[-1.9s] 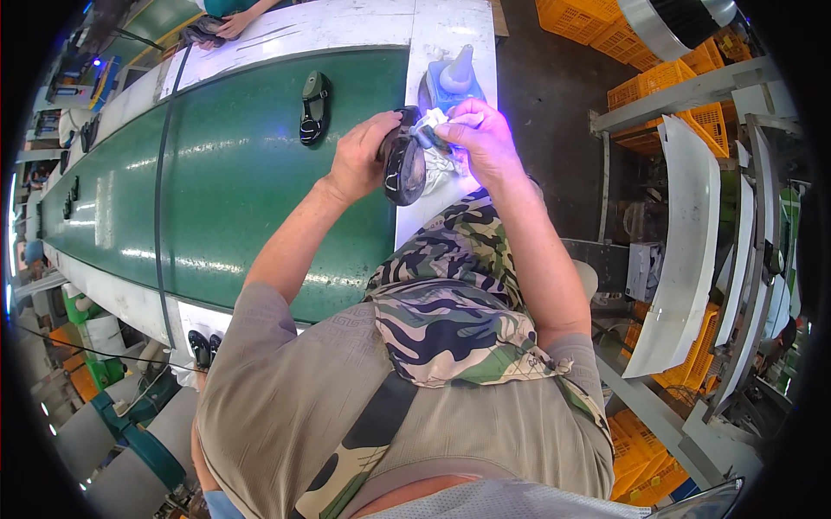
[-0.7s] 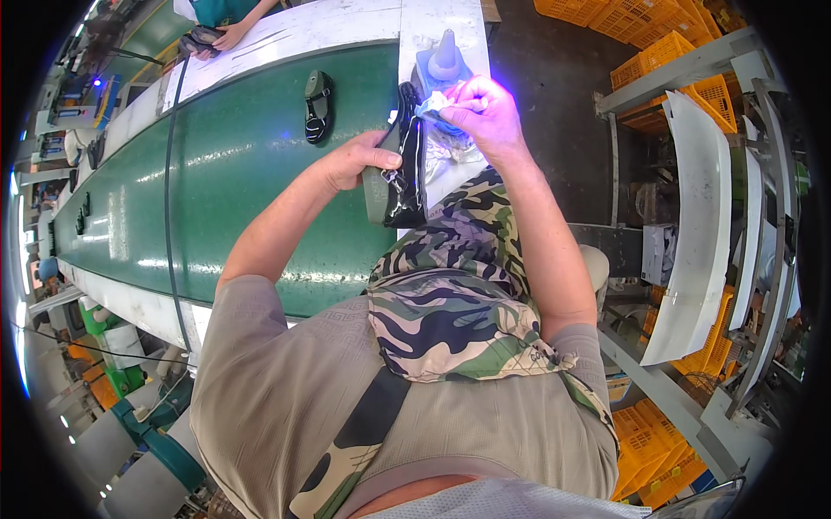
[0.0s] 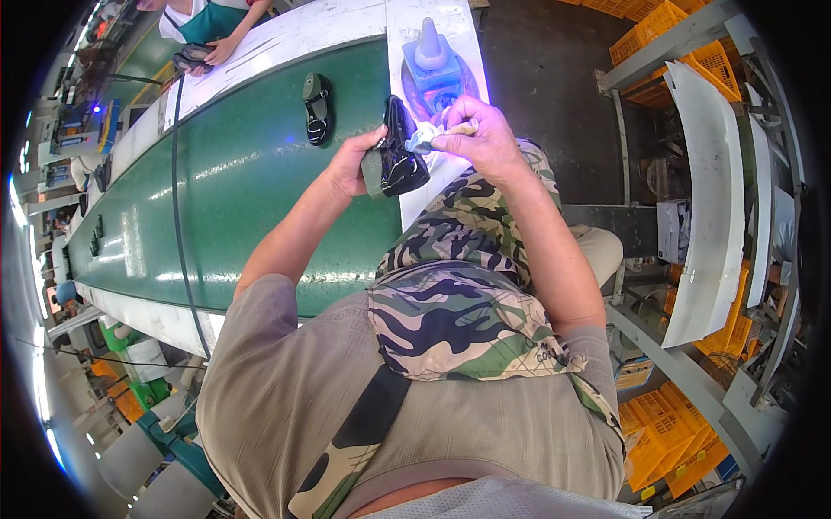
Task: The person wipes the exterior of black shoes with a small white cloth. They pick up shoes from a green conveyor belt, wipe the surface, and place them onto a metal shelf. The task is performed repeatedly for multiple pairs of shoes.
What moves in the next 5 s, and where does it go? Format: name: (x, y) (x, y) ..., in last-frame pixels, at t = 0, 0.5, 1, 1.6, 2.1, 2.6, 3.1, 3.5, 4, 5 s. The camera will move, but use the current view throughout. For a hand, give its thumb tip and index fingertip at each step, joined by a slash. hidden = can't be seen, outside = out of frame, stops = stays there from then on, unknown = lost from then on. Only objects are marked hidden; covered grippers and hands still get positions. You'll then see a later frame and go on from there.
small brush wrapped in white cloth: (428, 135) (450, 139) (475, 131) (576, 175) (578, 179) (586, 188) (592, 197) (607, 207) (606, 168) (590, 154)
glossy black shoe: (397, 151) (405, 153) (414, 144) (528, 109) hidden hidden hidden hidden hidden hidden
glossy black shoe: (318, 109) (318, 109) (318, 109) (318, 109) (318, 109) (318, 109) (318, 109) (318, 109) (334, 118) (317, 194)
left hand: (382, 126)/(404, 131) (388, 130)/(420, 138) (392, 135)/(433, 139) (514, 81)/(536, 87) unknown
right hand: (435, 143)/(450, 132) (458, 145)/(478, 137) (488, 138)/(505, 131) (574, 180)/(582, 182) (579, 183)/(585, 186) (580, 187)/(586, 188) (596, 196)/(593, 195) (612, 208)/(610, 207) (616, 181)/(617, 181) (595, 156)/(595, 155)

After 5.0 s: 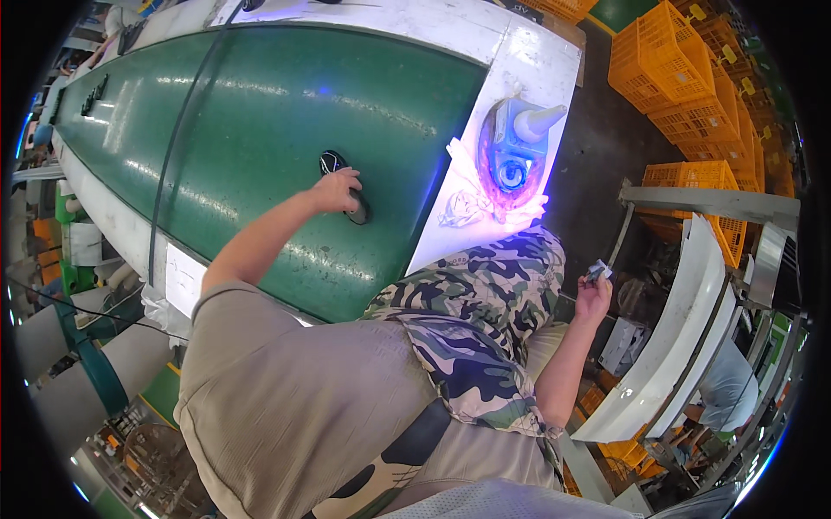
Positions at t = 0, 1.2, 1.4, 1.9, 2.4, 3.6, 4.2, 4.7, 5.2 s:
small brush wrapped in white cloth: (599, 271) (602, 258) (598, 246) (563, 201) (531, 190) (521, 209) (544, 214) (537, 199) (509, 208)
glossy black shoe: (344, 186) (371, 159) (395, 170) (437, 190) (483, 261) (500, 265) (497, 234) (486, 252) (488, 255)
left hand: (349, 208)/(357, 180) (360, 160)/(379, 133) (383, 183)/(411, 125) (426, 206)/(440, 142) (455, 202)/(472, 183) (469, 208)/(487, 189) (457, 228)/(470, 195) (445, 256)/(462, 220) (459, 235)/(473, 215)
right hand: (602, 275)/(602, 274) (605, 262)/(604, 263) (601, 250)/(602, 250) (570, 210)/(577, 211) (532, 196)/(549, 193) (529, 216)/(543, 212) (546, 221)/(563, 223) (542, 206)/(555, 212) (513, 216)/(529, 217)

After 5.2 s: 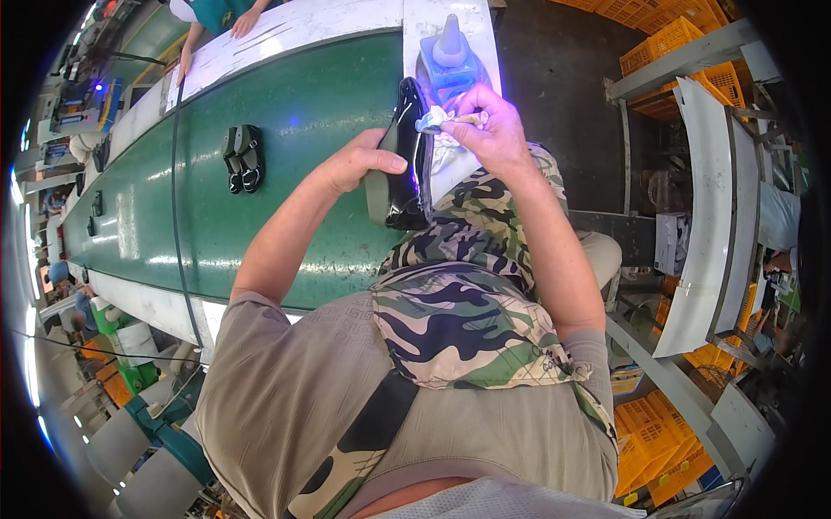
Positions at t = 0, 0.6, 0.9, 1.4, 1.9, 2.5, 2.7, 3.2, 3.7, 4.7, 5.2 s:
small brush wrapped in white cloth: (438, 121) (433, 146) (437, 151) (450, 163) (465, 163) (566, 159) (584, 187) (577, 191) (577, 189) (576, 189) (580, 198)
glossy black shoe: (405, 158) (402, 153) (406, 161) (411, 174) (414, 174) (451, 167) (522, 151) (754, 181) hidden hidden hidden
left hand: (401, 166)/(420, 148) (394, 134)/(410, 140) (400, 136)/(418, 143) (398, 146)/(426, 158) (400, 156)/(441, 165) (434, 139)/(468, 151) (515, 136)/(533, 132) (756, 192)/(757, 165) unknown
right hand: (446, 126)/(462, 120) (439, 152)/(456, 143) (446, 158)/(463, 148) (460, 173)/(478, 164) (472, 170)/(490, 165) (564, 168)/(575, 174) (583, 189)/(589, 195) (578, 190)/(584, 195) (576, 187)/(581, 192) (588, 197)/(592, 199) (584, 198)/(584, 200)

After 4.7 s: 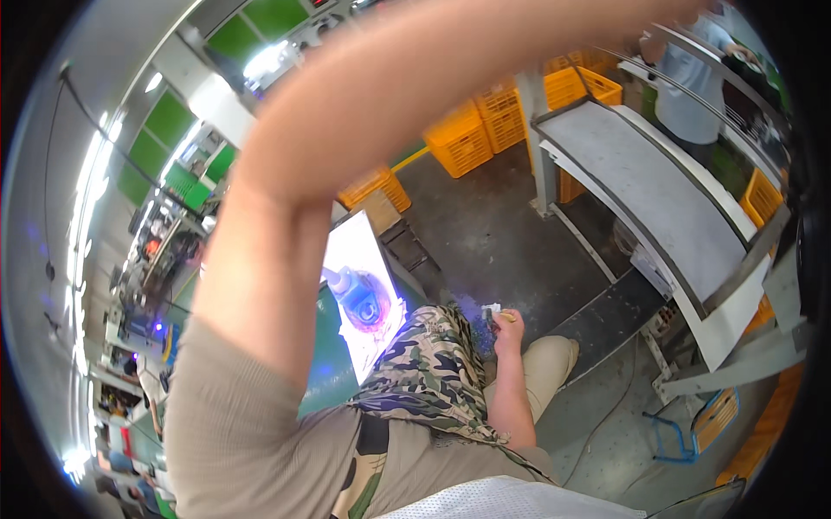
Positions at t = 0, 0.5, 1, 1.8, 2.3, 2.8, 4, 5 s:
small brush wrapped in white cloth: (493, 313) (515, 317) (529, 308) (525, 313) (525, 313) (530, 317) stops
glossy black shoe: (283, 366) (283, 366) (283, 366) (283, 366) (283, 366) (283, 366) (283, 366) (318, 374)
left hand: (720, 139)/(734, 85) (368, 402)/(364, 396) (412, 447)/(411, 448) (378, 497)/(355, 499) (371, 509)/outside (374, 514)/(359, 518) (356, 364)/(347, 364) (344, 395)/(345, 379)
right hand: (508, 311)/(515, 310) (517, 314)/(520, 316) (534, 303)/(531, 305) (528, 308)/(529, 309) (528, 309)/(530, 309) (533, 312)/(535, 311) (534, 315)/(535, 314) (533, 320)/(535, 318)

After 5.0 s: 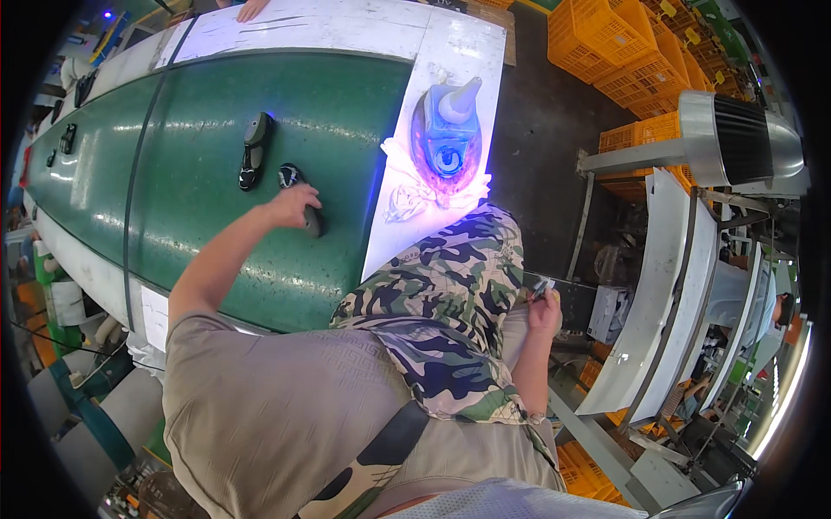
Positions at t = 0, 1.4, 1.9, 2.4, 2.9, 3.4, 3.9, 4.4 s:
small brush wrapped in white cloth: (543, 287) (519, 193) (512, 208) (535, 212) (516, 212) (488, 232) (515, 239) (528, 242)
glossy black shoe: (301, 199) (439, 224) (446, 225) (454, 208) (443, 220) (445, 206) (438, 185) (452, 179)
left hand: (304, 218)/(314, 195) (457, 215)/(476, 197) (463, 213)/(486, 197) (440, 242)/(456, 211) (438, 262)/(461, 232) (449, 234)/(468, 208) (449, 201)/(465, 179) (479, 226)/(484, 185)
right hand: (548, 289)/(550, 289) (520, 194)/(529, 195) (518, 211)/(527, 208) (537, 218)/(550, 221) (520, 221)/(536, 224) (490, 241)/(508, 244) (514, 248)/(526, 252) (529, 248)/(535, 251)

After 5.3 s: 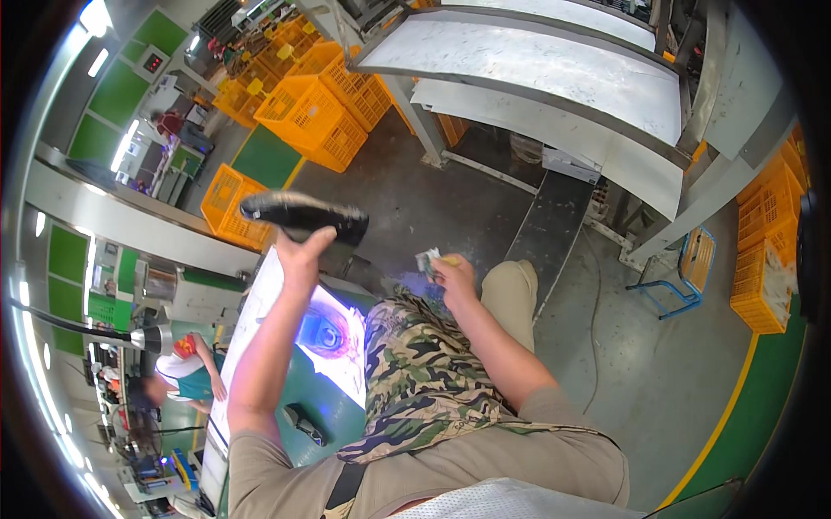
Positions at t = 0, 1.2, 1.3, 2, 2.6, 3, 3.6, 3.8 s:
small brush wrapped in white cloth: (431, 262) (456, 270) (462, 269) (414, 264) (334, 328) (332, 333) (349, 318) (318, 329)
glossy black shoe: (306, 423) (306, 423) (306, 423) (311, 413) (317, 417) (319, 400) (284, 395) (278, 400)
left hand: (332, 230)/(308, 203) (363, 290)/(353, 272) (332, 374)/(334, 371) (304, 416)/(323, 406) (328, 422)/(327, 414) (334, 401)/(340, 391) (319, 391)/(303, 382) (303, 391)/(280, 383)
right hand: (433, 260)/(439, 260) (461, 265)/(462, 268) (466, 263)/(466, 267) (414, 261)/(417, 260) (336, 324)/(334, 323) (333, 330)/(333, 329) (345, 312)/(351, 307) (318, 324)/(320, 320)

